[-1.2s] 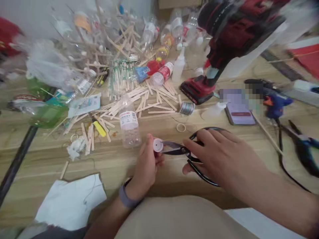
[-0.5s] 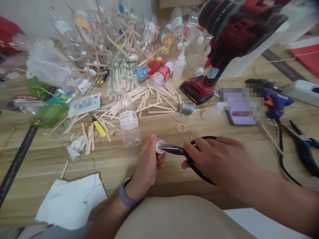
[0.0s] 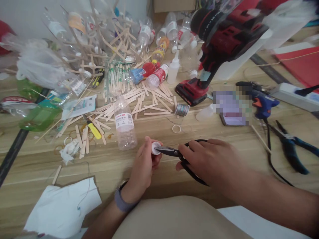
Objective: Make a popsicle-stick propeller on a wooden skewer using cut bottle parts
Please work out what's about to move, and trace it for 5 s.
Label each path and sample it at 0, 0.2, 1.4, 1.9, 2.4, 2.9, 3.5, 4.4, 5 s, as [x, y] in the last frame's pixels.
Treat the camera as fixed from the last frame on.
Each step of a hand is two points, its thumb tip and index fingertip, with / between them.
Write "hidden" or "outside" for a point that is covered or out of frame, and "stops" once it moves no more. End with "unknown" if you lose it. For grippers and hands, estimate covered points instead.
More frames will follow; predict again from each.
black scissors: [180, 154] [183, 152] [185, 152] [182, 153] [182, 153] [184, 154] [188, 151] [186, 153] [184, 154]
left hand: [152, 134]/[161, 147] [155, 135]/[164, 141] [152, 133]/[161, 143] [153, 134]/[161, 145] [154, 136]/[162, 144] [158, 138]/[166, 143] [156, 137]/[164, 143] [153, 137]/[163, 142] [153, 138]/[162, 141]
right hand: [180, 160]/[188, 157] [179, 159]/[189, 155] [178, 163]/[189, 151] [181, 159]/[189, 155] [180, 161]/[189, 155] [178, 161]/[189, 155] [181, 161]/[189, 148] [180, 166]/[191, 153] [180, 165]/[191, 157]

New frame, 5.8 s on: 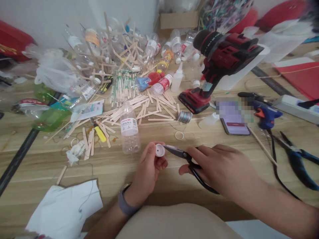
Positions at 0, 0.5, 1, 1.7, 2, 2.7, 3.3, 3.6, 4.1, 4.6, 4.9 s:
left hand: [156, 141]/[163, 146] [157, 140]/[163, 148] [155, 139]/[162, 150] [156, 141]/[161, 148] [156, 140]/[162, 149] [154, 139]/[157, 153] [155, 142]/[161, 154] [156, 142]/[162, 154] [155, 141]/[161, 153] [161, 147]/[161, 139] [164, 149]/[161, 141]
right hand: [180, 165]/[191, 157] [182, 171]/[187, 154] [180, 171]/[190, 160] [179, 173]/[188, 163] [179, 171]/[188, 164] [177, 170]/[184, 154] [180, 162]/[188, 158] [182, 161]/[188, 158] [179, 166]/[185, 157] [184, 168]/[187, 150] [187, 168]/[189, 149]

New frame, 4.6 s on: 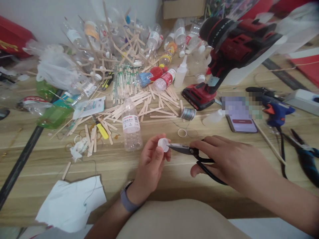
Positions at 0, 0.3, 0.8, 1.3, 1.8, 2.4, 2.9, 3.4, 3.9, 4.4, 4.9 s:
white bottle cap: [163, 145] [165, 145] [165, 146] [166, 147] [167, 147] [163, 148] [165, 150] [165, 150] [167, 152] [164, 144] [162, 144]
black scissors: [194, 152] [196, 152] [197, 153] [195, 153] [193, 153] [195, 151] [194, 152] [190, 154] [190, 155] [203, 156] [219, 136]
left hand: [164, 145]/[163, 137] [167, 148]/[164, 139] [167, 149]/[164, 140] [168, 149]/[166, 140] [167, 149]/[165, 142] [158, 140]/[167, 142] [160, 140]/[167, 146] [159, 141]/[168, 146] [160, 140]/[169, 146] [162, 142]/[166, 137] [160, 141]/[167, 139]
right hand: [187, 167]/[190, 148] [190, 166]/[192, 148] [193, 172]/[194, 148] [193, 164]/[198, 152] [191, 161]/[198, 152] [195, 162]/[196, 147] [185, 161]/[194, 148] [188, 161]/[197, 155] [186, 160]/[196, 157] [191, 176]/[189, 145] [216, 148]/[202, 138]

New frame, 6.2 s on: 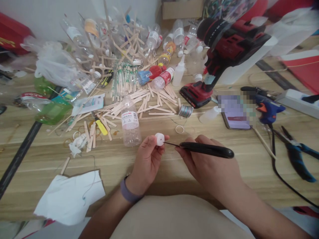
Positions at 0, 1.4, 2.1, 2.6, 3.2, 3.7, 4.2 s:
white bottle cap: [159, 139] [168, 143] [169, 144] [170, 144] [175, 150] [178, 156] [166, 143]
black scissors: [193, 147] [196, 143] [204, 153] [192, 147] [192, 147] [192, 152] [199, 146]
left hand: [157, 134]/[159, 138] [173, 148]/[168, 136] [170, 145]/[172, 143] [171, 146]/[171, 142] [179, 159]/[177, 142] [183, 165]/[182, 149] [172, 148]/[166, 137]
right hand: [179, 144]/[187, 153] [182, 146]/[185, 149] [182, 148]/[190, 154] [180, 149]/[192, 158] [178, 154]/[195, 166] [180, 160]/[197, 170] [183, 148]/[187, 150]

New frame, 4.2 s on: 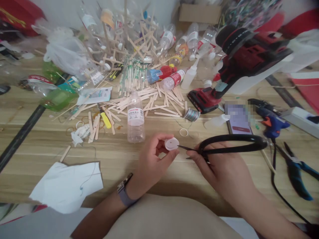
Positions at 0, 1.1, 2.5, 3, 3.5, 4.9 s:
white bottle cap: [172, 143] [178, 150] [180, 150] [180, 152] [178, 151] [178, 150]
black scissors: [205, 150] [197, 151] [193, 151] [191, 150] stops
left hand: [178, 149]/[172, 138] [184, 158]/[180, 143] [178, 152]/[182, 143] [182, 158]/[183, 145] [176, 153]/[177, 145] [182, 158]/[180, 145]
right hand: [190, 151]/[192, 153] [184, 152]/[194, 155] [183, 148]/[198, 157] [177, 151]/[187, 164] [181, 148]/[196, 154] [178, 148]/[192, 156]

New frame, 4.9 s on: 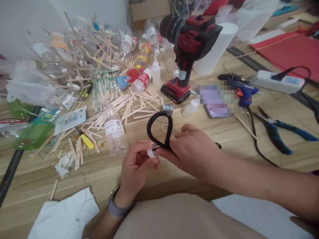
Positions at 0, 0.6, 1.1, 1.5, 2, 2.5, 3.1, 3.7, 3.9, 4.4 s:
white bottle cap: [152, 152] [153, 154] [152, 155] [153, 152] [152, 156] [151, 152] [148, 151] [153, 143] [150, 146] [153, 152]
black scissors: [167, 146] [168, 148] [168, 148] [169, 147] [169, 149] [169, 145] [175, 142] [184, 136] [182, 139] [172, 146]
left hand: [158, 159]/[151, 146] [160, 163]/[151, 150] [162, 164]/[153, 154] [153, 160]/[150, 152] [161, 164]/[155, 150] [157, 163]/[148, 143] [156, 155]/[158, 141] [157, 148]/[156, 138] [151, 151]/[150, 138] [150, 154]/[156, 146]
right hand: [155, 149]/[172, 152] [160, 151]/[176, 156] [153, 153]/[183, 171] [157, 149]/[175, 151] [155, 154]/[177, 167] [157, 148]/[170, 151] [162, 145]/[176, 144] [169, 139]/[186, 145] [169, 143]/[181, 145] [162, 147]/[176, 148]

